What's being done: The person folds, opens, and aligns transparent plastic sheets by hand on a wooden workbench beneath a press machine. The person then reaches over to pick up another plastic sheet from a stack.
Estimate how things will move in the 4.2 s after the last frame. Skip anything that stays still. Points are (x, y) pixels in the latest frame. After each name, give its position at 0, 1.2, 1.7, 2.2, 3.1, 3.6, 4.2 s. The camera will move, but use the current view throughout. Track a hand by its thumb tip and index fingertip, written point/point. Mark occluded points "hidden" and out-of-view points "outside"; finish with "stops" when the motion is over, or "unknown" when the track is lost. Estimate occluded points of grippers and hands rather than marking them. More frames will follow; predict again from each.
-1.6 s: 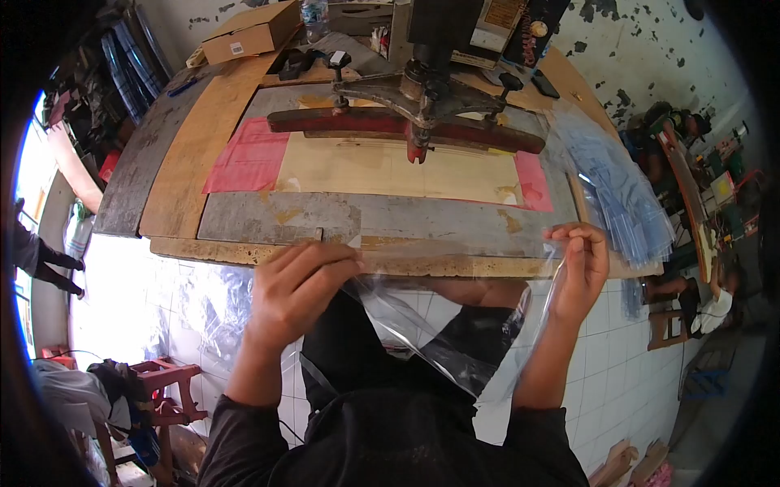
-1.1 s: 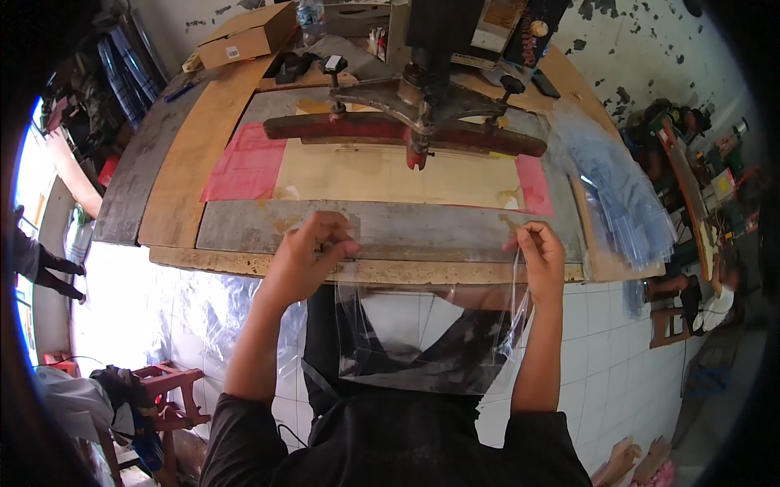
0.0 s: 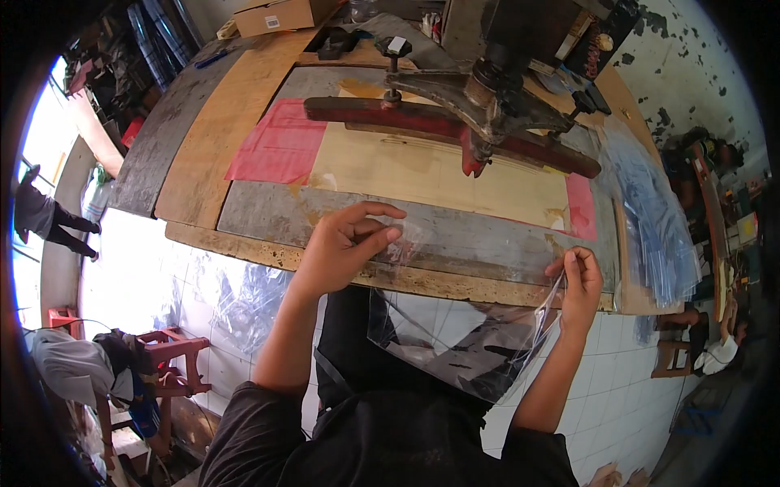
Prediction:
transparent folded plastic sheet: (466, 310) (469, 302) (470, 304) (470, 302) stops
left hand: (394, 235)/(396, 216) (385, 226)/(388, 210) (385, 225)/(388, 209) (385, 227)/(387, 210) (377, 221)/(378, 202) stops
right hand: (572, 252)/(565, 254) (561, 273)/(564, 246) (554, 276)/(540, 255) (540, 284)/(532, 262) (582, 255)/(581, 255) (584, 254)/(581, 252) (575, 267)/(579, 263)

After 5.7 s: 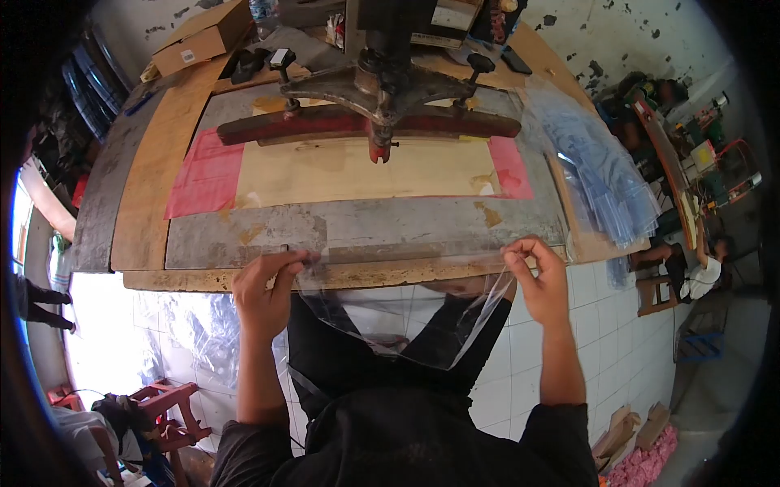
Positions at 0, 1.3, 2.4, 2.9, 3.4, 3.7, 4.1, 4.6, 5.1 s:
transparent folded plastic sheet: (402, 298) (393, 252) (389, 228) (392, 214) (391, 212) (384, 217) stops
left hand: (291, 262)/(292, 251) (293, 166)/(288, 163) (292, 179)/(299, 163) (297, 162)/(304, 147) (296, 162)/(301, 153) stops
right hand: (508, 257)/(510, 255) (462, 166)/(468, 166) (470, 169)/(460, 160) (468, 158)/(457, 147) (466, 156)/(458, 147) (465, 154)/(456, 145) (467, 156)/(466, 156) (467, 156)/(464, 154) (465, 154)/(457, 144)

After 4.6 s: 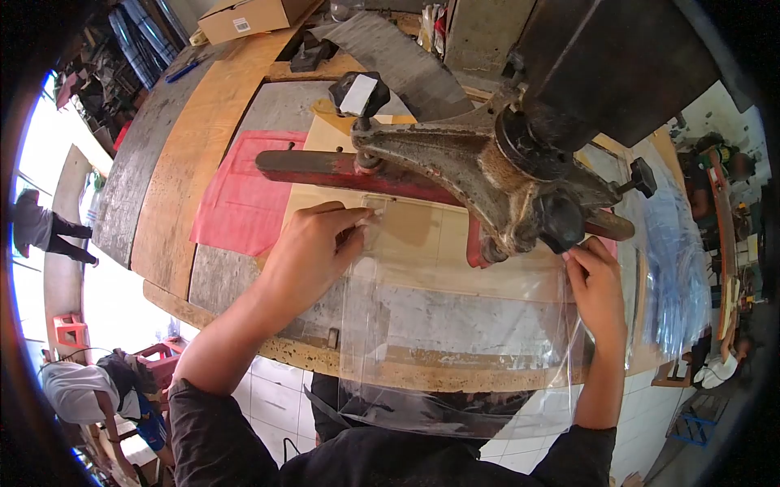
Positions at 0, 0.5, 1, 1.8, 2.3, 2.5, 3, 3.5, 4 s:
transparent folded plastic sheet: (458, 329) (461, 328) (465, 334) (472, 368) stops
left hand: (363, 232)/(369, 213) (359, 233)/(370, 216) (364, 237)/(366, 222) (329, 335)/(329, 309) (329, 333)/(332, 318) (328, 334)/(332, 319) (325, 333)/(331, 318) stops
right hand: (571, 259)/(568, 252) (571, 258)/(565, 240) (571, 262)/(568, 246) (605, 339)/(601, 317) (609, 341)/(600, 323) stops

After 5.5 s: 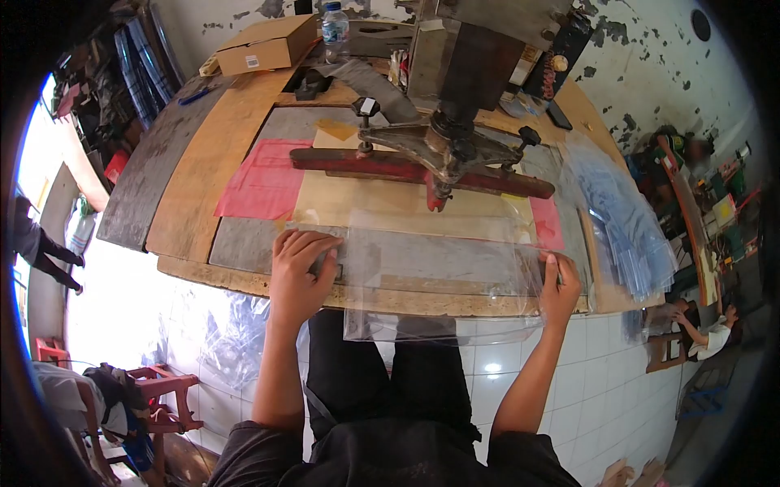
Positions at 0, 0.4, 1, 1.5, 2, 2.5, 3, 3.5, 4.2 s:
transparent folded plastic sheet: (441, 278) (442, 279) (441, 279) (441, 277) (436, 278) (446, 302) (443, 297) stops
left hand: (329, 255)/(336, 243) (329, 255)/(336, 243) (330, 254)/(337, 243) (331, 256)/(334, 237) (338, 259)/(335, 237) (350, 257)/(338, 229) (358, 238)/(362, 227) stops
right hand: (552, 256)/(546, 256) (554, 257)/(547, 257) (551, 257)/(546, 256) (534, 223)/(531, 218) (531, 212)/(527, 221) (546, 248)/(537, 251) (552, 256)/(543, 254) stops

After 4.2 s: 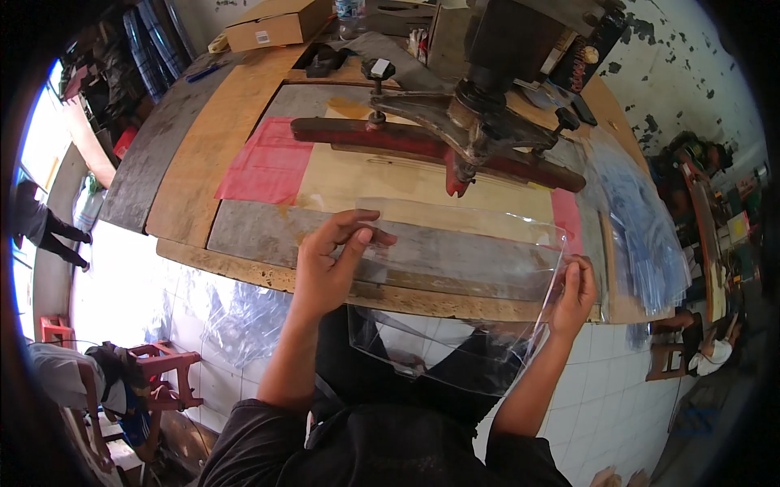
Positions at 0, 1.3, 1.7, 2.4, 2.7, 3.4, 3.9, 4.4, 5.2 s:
transparent folded plastic sheet: (453, 296) (455, 303) (456, 314) (457, 327) (451, 322) (449, 317) stops
left hand: (369, 230)/(374, 215) (358, 233)/(360, 219) (376, 254)/(378, 226) (372, 249)/(383, 245) (362, 237)/(373, 247) (349, 237)/(362, 239) (378, 264)/(382, 249) (373, 257)/(380, 252) (367, 253)/(368, 253)
right hand: (576, 263)/(567, 259) (567, 272)/(562, 247) (580, 292)/(560, 244) (562, 295)/(544, 280) (558, 293)/(547, 276) (552, 287)/(545, 270) (555, 283)/(552, 276) (563, 282)/(558, 276) (563, 282)/(558, 275)

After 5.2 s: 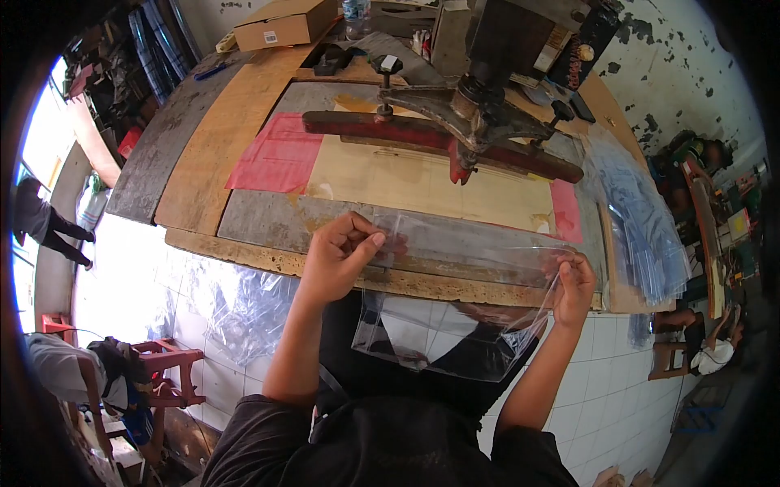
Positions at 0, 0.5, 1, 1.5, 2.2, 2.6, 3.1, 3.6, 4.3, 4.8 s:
left hand: (376, 235)/(377, 236) (378, 232)/(372, 198) (376, 231)/(371, 198) (394, 258)/(400, 240) (390, 252)/(398, 245) (388, 249)/(395, 244) (390, 250)/(389, 243) (388, 250)/(391, 237) (391, 246)/(381, 220) (385, 240)/(377, 214)

